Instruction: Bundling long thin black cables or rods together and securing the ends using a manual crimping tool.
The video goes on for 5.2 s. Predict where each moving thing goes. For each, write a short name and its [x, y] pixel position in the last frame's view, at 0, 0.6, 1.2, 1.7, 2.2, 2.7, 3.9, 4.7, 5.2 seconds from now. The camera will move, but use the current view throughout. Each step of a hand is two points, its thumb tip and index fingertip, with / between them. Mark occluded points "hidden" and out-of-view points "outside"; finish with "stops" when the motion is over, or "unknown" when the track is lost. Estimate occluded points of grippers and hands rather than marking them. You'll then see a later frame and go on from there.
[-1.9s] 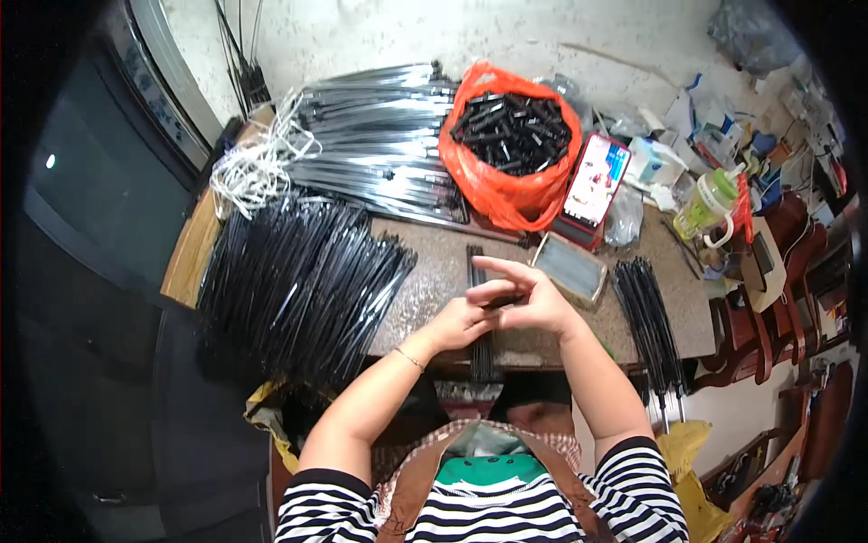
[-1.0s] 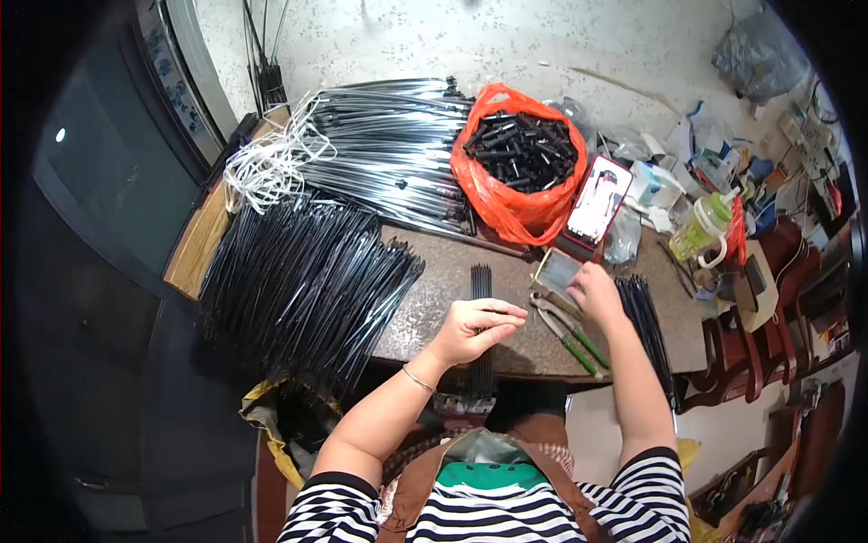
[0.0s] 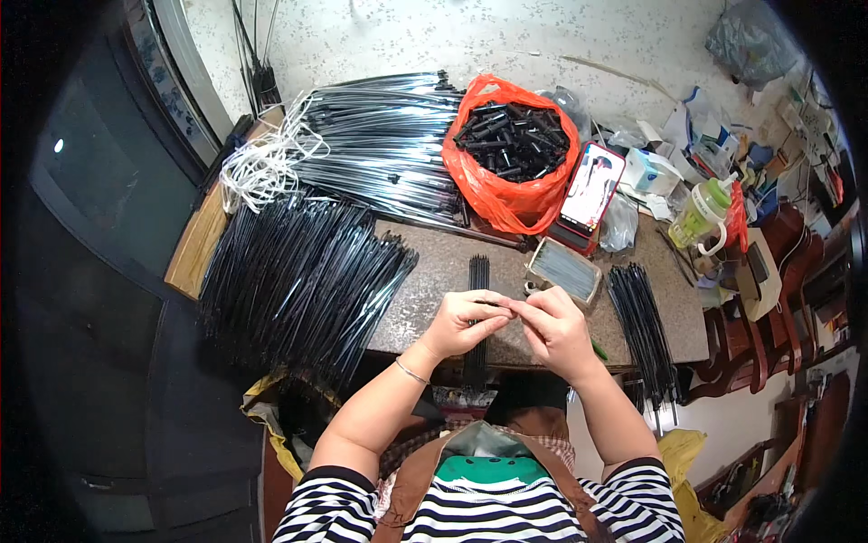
bundle of thin black ribs: [476, 323] [472, 325] [475, 332] [485, 358] [486, 394] [457, 388] [457, 386] [455, 391] [457, 375]
short thin metal wire: [505, 305] [506, 308] [510, 380] [511, 424] [499, 427] [428, 457] [423, 459] [424, 461] hidden
left hand: [514, 330]/[519, 326] [510, 340]/[520, 334] [498, 360]/[512, 346] [488, 436]/[536, 418] [497, 438]/[513, 387] [476, 425]/[488, 385] [471, 397]/[487, 384] [467, 410]/[489, 386] [488, 406]/[487, 401]
right hand: [537, 334]/[523, 318] [532, 331]/[521, 317] [509, 345]/[494, 324] [492, 341]/[484, 306] [581, 305]/[583, 298] [551, 336]/[545, 327] [528, 361]/[524, 351] [539, 366]/[532, 355] [510, 382]/[497, 372]

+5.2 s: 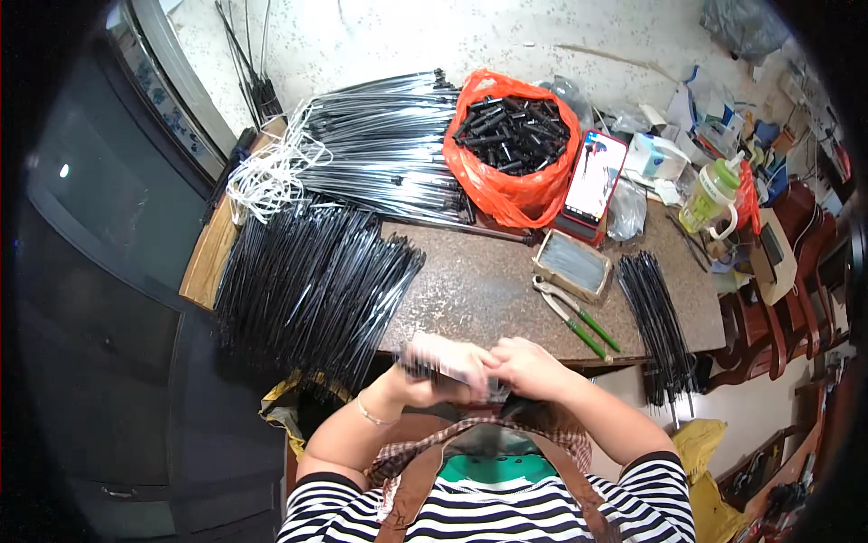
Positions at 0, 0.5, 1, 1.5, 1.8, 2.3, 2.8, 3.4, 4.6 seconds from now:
bundle of thin black ribs: [454, 373] [589, 287] [573, 268] [620, 345] [597, 362] [642, 346] [651, 355] [633, 363] [524, 406]
metal shaft with black end cap: hidden hidden hidden [400, 157] [517, 408] [429, 341] [389, 238] [394, 210] [493, 428]
short thin metal wire: hidden hidden hidden hidden hidden [694, 304] [679, 312] [686, 315] [501, 371]
left hand: [479, 402]/[481, 398] [516, 265]/[527, 238] [411, 193]/[408, 195] [411, 167]/[395, 110] [507, 338]/[533, 312] [473, 325]/[483, 317] [429, 233]/[439, 255] [433, 220]/[447, 215] [506, 404]/[491, 347]
right hand: [511, 378]/[498, 368] [640, 305]/[604, 276] [614, 280]/[600, 238] [676, 331]/[665, 273] [643, 340]/[638, 294] [697, 342]/[688, 287] [696, 360]/[686, 302] [689, 358]/[673, 302] [544, 389]/[547, 332]

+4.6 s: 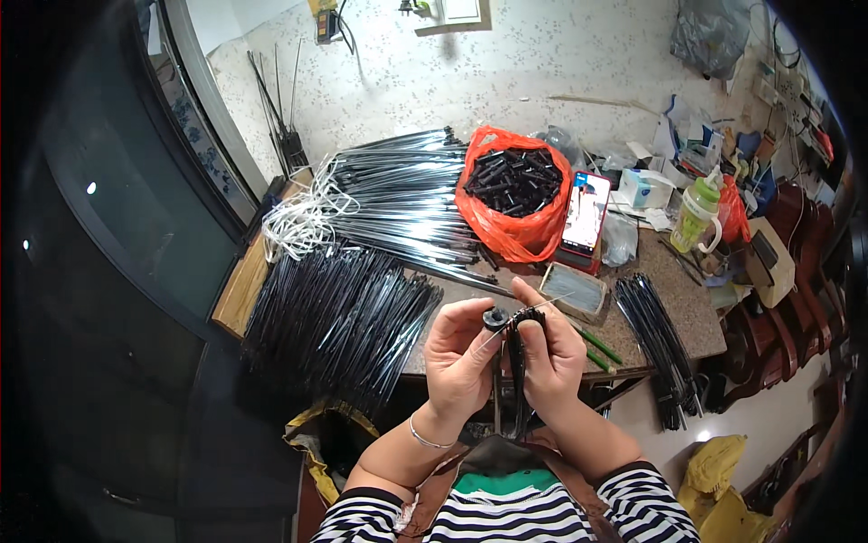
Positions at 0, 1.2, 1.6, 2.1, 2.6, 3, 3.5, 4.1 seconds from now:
bundle of thin black ribs: [517, 356] [508, 286] [498, 278] [495, 306] [479, 368] [471, 371] [466, 376] [464, 393]
metal shaft with black end cap: [496, 369] [506, 278] [498, 272] [492, 298] [478, 362] [467, 366] [463, 369] [464, 390]
short thin metal wire: [499, 331] [519, 237] [508, 223] [509, 255] [493, 335] [481, 335] [474, 346] [479, 387]
left hand: [503, 349]/[491, 313] [509, 256]/[507, 230] [511, 262]/[502, 223] [499, 277]/[507, 247] [511, 408]/[503, 331] [501, 391]/[487, 348] [496, 394]/[481, 355] [501, 402]/[478, 396]
right hand: [528, 340]/[527, 305] [538, 276]/[547, 235] [529, 263]/[522, 236] [520, 291]/[518, 270] [494, 368]/[500, 352] [485, 366]/[508, 336] [482, 388]/[487, 369] [494, 412]/[500, 398]

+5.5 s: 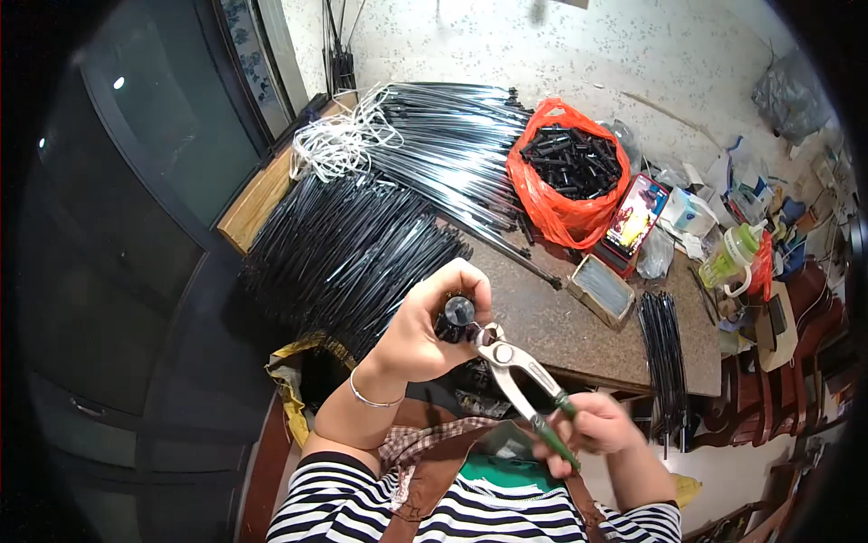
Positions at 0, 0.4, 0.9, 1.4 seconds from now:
metal shaft with black end cap: [456, 322] [439, 319] [463, 321] [463, 315]
green-handled pincers: [526, 387] [534, 357] [526, 391] [518, 378]
short thin metal wire: [479, 330] [460, 323] [482, 329] hidden
left hand: [504, 354]/[494, 326] [490, 345]/[485, 305] [497, 352]/[509, 310] [535, 361]/[509, 309]
right hand: [580, 437]/[569, 437] [580, 416]/[570, 390] [556, 452]/[542, 442] [529, 431]/[514, 403]

